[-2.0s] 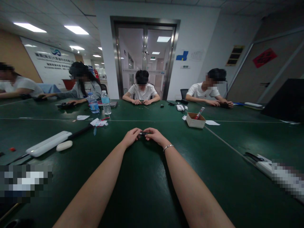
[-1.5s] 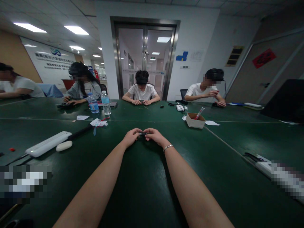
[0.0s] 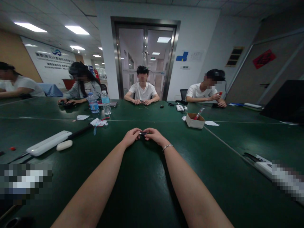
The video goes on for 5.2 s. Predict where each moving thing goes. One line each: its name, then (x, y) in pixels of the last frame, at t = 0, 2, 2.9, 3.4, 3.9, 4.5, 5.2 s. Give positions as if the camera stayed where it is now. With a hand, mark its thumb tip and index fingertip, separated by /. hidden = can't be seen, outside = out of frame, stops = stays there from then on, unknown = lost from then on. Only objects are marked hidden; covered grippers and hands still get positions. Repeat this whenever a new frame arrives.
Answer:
small black device with metal tip: (143, 134) hidden (139, 132) (138, 131) (144, 132) stops
left hand: (140, 132)/(142, 132) (94, 172)/(96, 171) (145, 133)/(144, 133) (141, 131)/(141, 130) (143, 132)/(142, 130) (141, 129)/(140, 131) (140, 128)/(139, 132)

